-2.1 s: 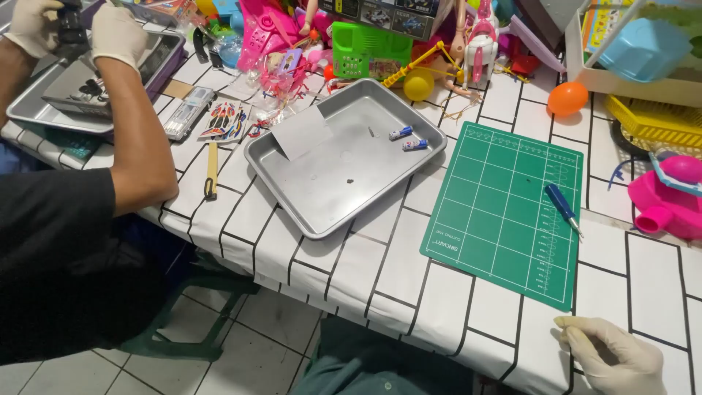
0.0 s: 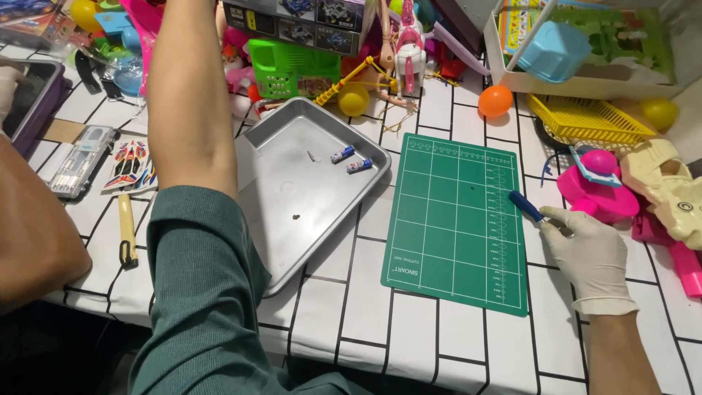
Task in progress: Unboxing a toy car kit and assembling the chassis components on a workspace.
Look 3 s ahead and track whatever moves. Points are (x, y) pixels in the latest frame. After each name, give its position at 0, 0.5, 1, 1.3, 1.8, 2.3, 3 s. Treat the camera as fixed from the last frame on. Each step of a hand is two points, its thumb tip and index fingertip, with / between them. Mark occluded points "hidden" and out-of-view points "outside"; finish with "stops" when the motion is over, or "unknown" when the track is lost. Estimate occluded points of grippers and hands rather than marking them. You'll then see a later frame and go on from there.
blue screwdriver: (531, 211) (534, 213) (548, 204) (583, 188) (347, 212) (288, 239) (280, 237)
printed toy car box lid: hidden hidden (442, 80) (478, 193) (497, 213) (467, 218) (475, 221)
right hand: (544, 225)/(545, 208) (547, 226)/(546, 211) (558, 223)/(560, 209) (590, 210)/(590, 194) (365, 223)/(346, 214) (309, 236)/(297, 232) (513, 202)/(516, 187)

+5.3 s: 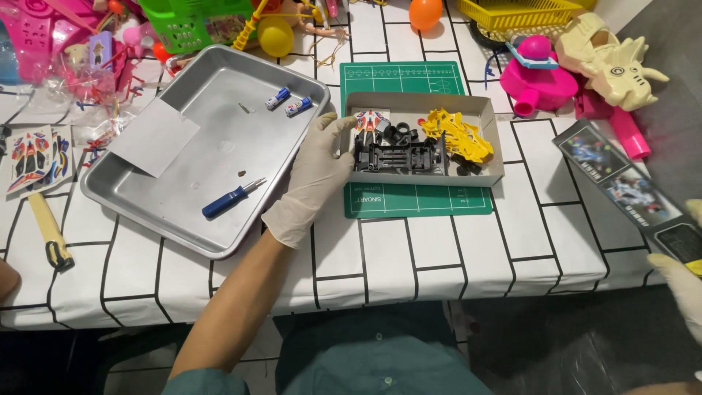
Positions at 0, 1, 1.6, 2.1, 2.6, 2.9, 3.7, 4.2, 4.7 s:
printed toy car box lid: (631, 195) (526, 206) stops
white cardboard box base: (422, 140) (407, 138) (348, 94) (179, 88) (165, 102) (162, 108) (151, 107) (156, 93) (192, 84)
black toy car chassis: (400, 157) (400, 157) (353, 114) (204, 115) (176, 126) (208, 185) (213, 191) stops
yellow toy car body shell: (456, 135) (456, 135) (426, 85) (264, 78) (245, 97) (245, 121) (277, 133) stops
white-backed sticker sheet: (370, 124) (370, 124) (320, 70) (152, 69) (165, 111) (171, 133) (222, 146) stops
left hand: (346, 154)/(357, 120) (345, 152)/(346, 150) (293, 104)/(297, 75) (139, 135)/(121, 97) (136, 154)/(74, 114) (146, 155)/(105, 117) (110, 135)/(63, 105) (99, 124)/(45, 96) (110, 126)/(88, 84)
right hand: (652, 255)/(687, 207) (496, 133)/(495, 145) (471, 85)/(473, 84) (295, 58)/(297, 58) (278, 92)/(268, 58) (282, 100)/(264, 40) (255, 87)/(258, 45) (263, 77)/(264, 25) (322, 60)/(305, 26)

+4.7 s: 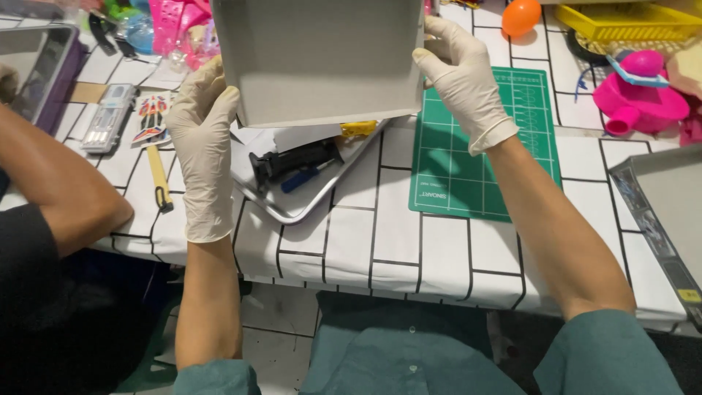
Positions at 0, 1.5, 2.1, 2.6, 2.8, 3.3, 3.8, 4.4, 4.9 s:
white cardboard box base: (324, 60) outside outside outside outside (696, 197) stops
black toy car chassis: (296, 162) (296, 162) (296, 162) (296, 162) (296, 162) (296, 162) (296, 162) (296, 162) (316, 152)
white-backed sticker sheet: (307, 137) (307, 137) (307, 137) (307, 137) (307, 137) (307, 137) (313, 115) (299, 115) (300, 113)
left hand: (235, 93)/(226, 56) (592, 197)/(601, 153) (621, 191)/(641, 151) (628, 175)/(645, 137) (632, 171)/(633, 129) (430, 114)/(446, 92) (308, 138)/(314, 109) (298, 140)/(300, 127) (292, 175)/(309, 143)
right hand: (419, 54)/(409, 21) outside outside outside outside (557, 183)/(556, 166) (500, 112)/(493, 109) stops

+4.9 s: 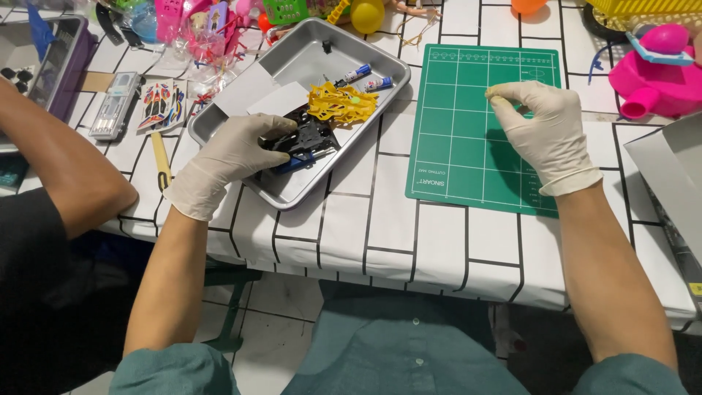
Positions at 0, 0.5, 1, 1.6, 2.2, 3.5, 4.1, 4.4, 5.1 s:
black toy car chassis: (302, 137) (293, 118) (306, 126) (464, 95) (456, 109) (460, 123) (461, 145) (464, 146) (445, 152)
left hand: (280, 160)/(297, 128) (272, 132)/(293, 107) (271, 122)/(290, 90) (432, 97)/(451, 68) (425, 117)/(449, 90) (438, 138)/(453, 97) (432, 140)/(471, 112) (448, 132)/(464, 94) (441, 140)/(457, 119)
right hand: (495, 96)/(487, 94) (494, 97)/(486, 95) (495, 96)/(487, 94) (514, 114)/(530, 88) (506, 139)/(522, 106) (500, 97)/(494, 90) (470, 128)/(464, 118) (473, 135)/(468, 125) (461, 150)/(451, 133)

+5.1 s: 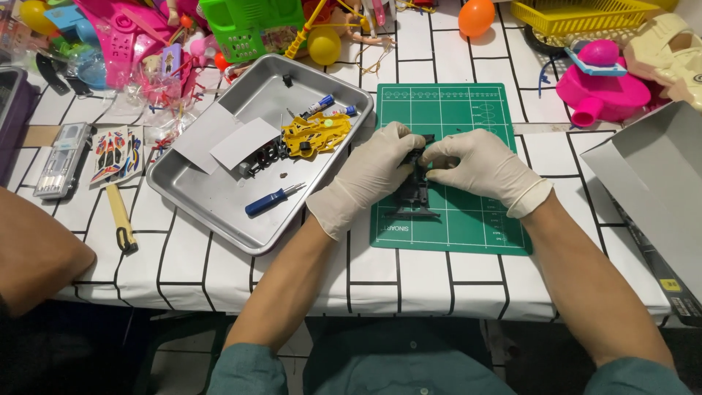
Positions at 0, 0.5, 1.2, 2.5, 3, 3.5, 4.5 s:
yellow toy car body shell: (316, 134) (316, 134) (316, 134) (316, 134) (324, 131) (309, 109) (269, 104)
thin metal axle pin: (291, 113) (291, 113) (290, 115) (430, 126) (432, 124) stops
left hand: (411, 167)/(423, 146) (388, 134)/(398, 114) (291, 124)/(282, 127) (421, 133)/(424, 104) (306, 154)/(321, 112) (296, 104)/(294, 95) (302, 138)/(313, 125)
right hand: (431, 176)/(419, 160) (430, 176)/(417, 166) (428, 175)/(418, 171) (425, 147)/(425, 135) (435, 135)/(434, 125) (434, 139)/(433, 128) (439, 132)/(436, 126)

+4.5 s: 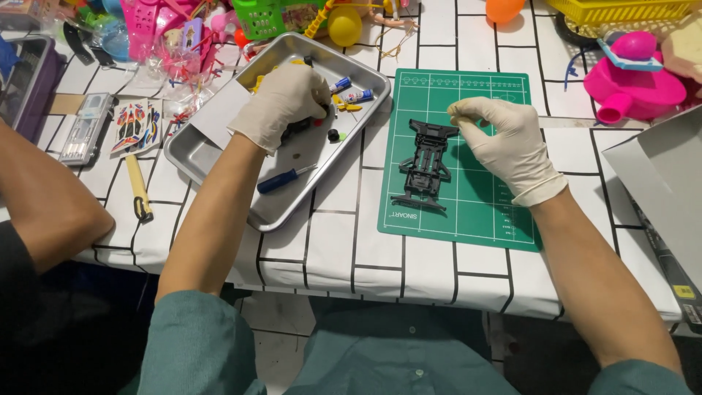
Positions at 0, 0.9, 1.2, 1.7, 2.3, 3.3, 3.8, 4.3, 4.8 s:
thin metal axle pin: (453, 111) (459, 94) (454, 109) (451, 111) (450, 109) (449, 111) (450, 119) (449, 108) (459, 116)
small black toy wheel: (322, 111) (445, 98) (443, 97) (444, 102) (443, 103) (443, 109) (446, 111) (444, 108) (455, 112)
left hand: (316, 117)/(327, 104) (447, 103)/(457, 83) (442, 98)/(454, 83) (446, 104)/(457, 88) (446, 109)/(459, 90) (443, 111)/(453, 97) (450, 122)/(461, 100) (449, 105)/(453, 100) (458, 119)/(466, 102)
right hand: (455, 116)/(452, 110) (467, 96)/(459, 90) (460, 106)/(454, 102) (456, 111)/(451, 106) (455, 113)/(450, 107) (462, 119)/(449, 113) (458, 117)/(448, 118) (466, 113)/(445, 102) (459, 118)/(447, 118)

